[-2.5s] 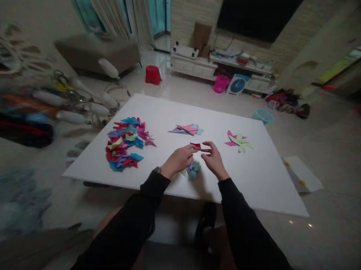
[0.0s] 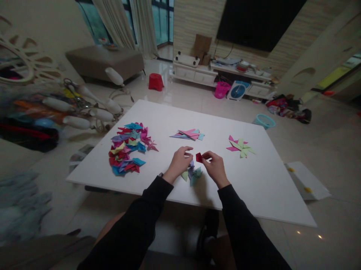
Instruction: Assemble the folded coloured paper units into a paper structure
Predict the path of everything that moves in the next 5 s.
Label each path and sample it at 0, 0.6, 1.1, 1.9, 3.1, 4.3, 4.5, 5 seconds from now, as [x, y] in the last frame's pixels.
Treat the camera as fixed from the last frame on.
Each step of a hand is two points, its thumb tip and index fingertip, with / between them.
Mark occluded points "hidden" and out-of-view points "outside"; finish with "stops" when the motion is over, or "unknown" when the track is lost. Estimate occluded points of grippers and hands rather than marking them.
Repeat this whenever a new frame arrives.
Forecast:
red folded paper unit: [199, 157] [197, 163] [201, 163] [263, 187] stops
blue folded paper unit: [140, 148] [140, 148] [140, 148] [140, 148] [171, 142] [230, 170] [218, 158] [213, 152]
left hand: [191, 156]/[194, 149] [188, 154]/[192, 150] [186, 154]/[190, 151] [185, 156]/[188, 153] [177, 157]/[176, 149] [218, 168]/[215, 167] [213, 161]/[206, 158] [209, 156]/[205, 153]
right hand: [201, 157]/[201, 159] [200, 162]/[200, 163] [204, 162]/[203, 163] [267, 187]/[269, 188] [235, 172]/[233, 169] [244, 168]/[238, 167] [231, 163]/[228, 164] [212, 156]/[214, 154]

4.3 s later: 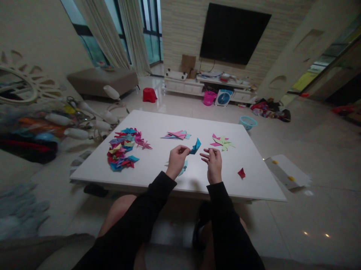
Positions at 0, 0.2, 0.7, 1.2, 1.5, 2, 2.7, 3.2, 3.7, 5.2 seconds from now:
blue folded paper unit: [196, 147] [191, 142] [185, 137] [180, 142] [181, 140] [178, 142] stops
left hand: [190, 149]/[189, 150] [189, 147]/[185, 146] [187, 144]/[185, 143] [184, 147]/[183, 148] [185, 145]/[184, 145] [183, 147]/[184, 146] [186, 147]/[186, 146] [182, 151]/[183, 148] stops
right hand: [209, 148]/[209, 150] [200, 145]/[201, 148] [188, 143]/[190, 142] [185, 147]/[187, 146] [187, 146]/[186, 146] [187, 147]/[185, 147] [187, 147]/[186, 147] [185, 149]/[184, 150] stops

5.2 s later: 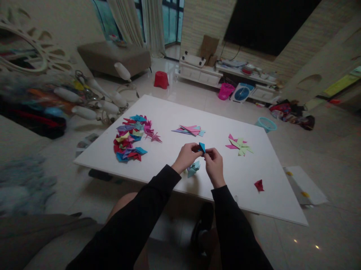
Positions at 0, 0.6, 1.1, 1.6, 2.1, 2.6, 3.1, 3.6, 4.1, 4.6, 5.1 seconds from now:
blue folded paper unit: [202, 147] [203, 148] [201, 148] [202, 146] [202, 146] [201, 146] [200, 146] [204, 152] [207, 154] [205, 151] [204, 154]

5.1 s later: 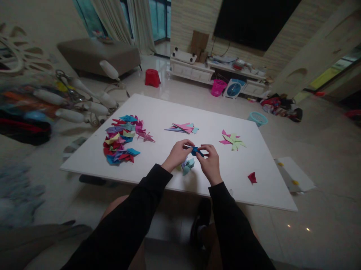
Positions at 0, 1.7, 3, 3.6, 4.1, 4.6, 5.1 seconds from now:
blue folded paper unit: [196, 151] [250, 180] [254, 182] stops
light green folded paper unit: [129, 133] [129, 133] [129, 133] [127, 136] [153, 140] [191, 146] [201, 147]
left hand: [193, 149]/[195, 148] [188, 147]/[190, 143] [176, 140]/[178, 135] [163, 136]/[165, 131] [159, 133]/[161, 130] [193, 148]/[191, 144] [202, 148]/[201, 144]
right hand: [198, 153]/[197, 150] [254, 181]/[253, 182] [150, 143]/[146, 142] [129, 140]/[126, 139] [156, 142]/[154, 139] [194, 151]/[192, 150] [203, 149]/[205, 148]

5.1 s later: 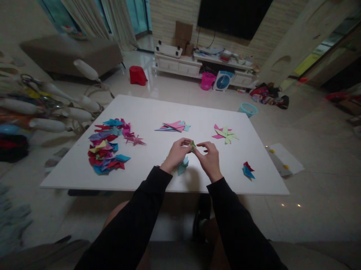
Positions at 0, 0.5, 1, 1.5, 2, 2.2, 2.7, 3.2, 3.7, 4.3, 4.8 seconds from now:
left hand: [193, 147]/[193, 143] [189, 147]/[188, 143] stops
right hand: [195, 148]/[196, 146] [189, 147]/[190, 149] [189, 146]/[188, 149] [190, 146]/[189, 149] [191, 146]/[192, 148] stops

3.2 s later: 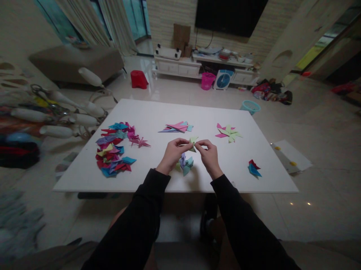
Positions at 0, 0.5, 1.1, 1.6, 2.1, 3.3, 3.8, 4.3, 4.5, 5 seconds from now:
light green folded paper unit: [193, 143] [193, 145] [194, 145] [192, 144] [205, 142] [261, 170] stops
left hand: [194, 144]/[189, 143] [193, 142]/[190, 143] [194, 142]/[190, 143] [193, 142]/[189, 143] [197, 146]/[193, 143] [195, 146]/[193, 146] [184, 144]/[184, 158] [161, 143]/[165, 144] [153, 139]/[157, 135] [137, 134]/[148, 127]
right hand: [196, 144]/[195, 146] [200, 143]/[197, 146] [197, 144]/[196, 147] [196, 144]/[196, 147] [210, 143]/[209, 146] [264, 169]/[266, 171] [214, 161]/[212, 161] unknown

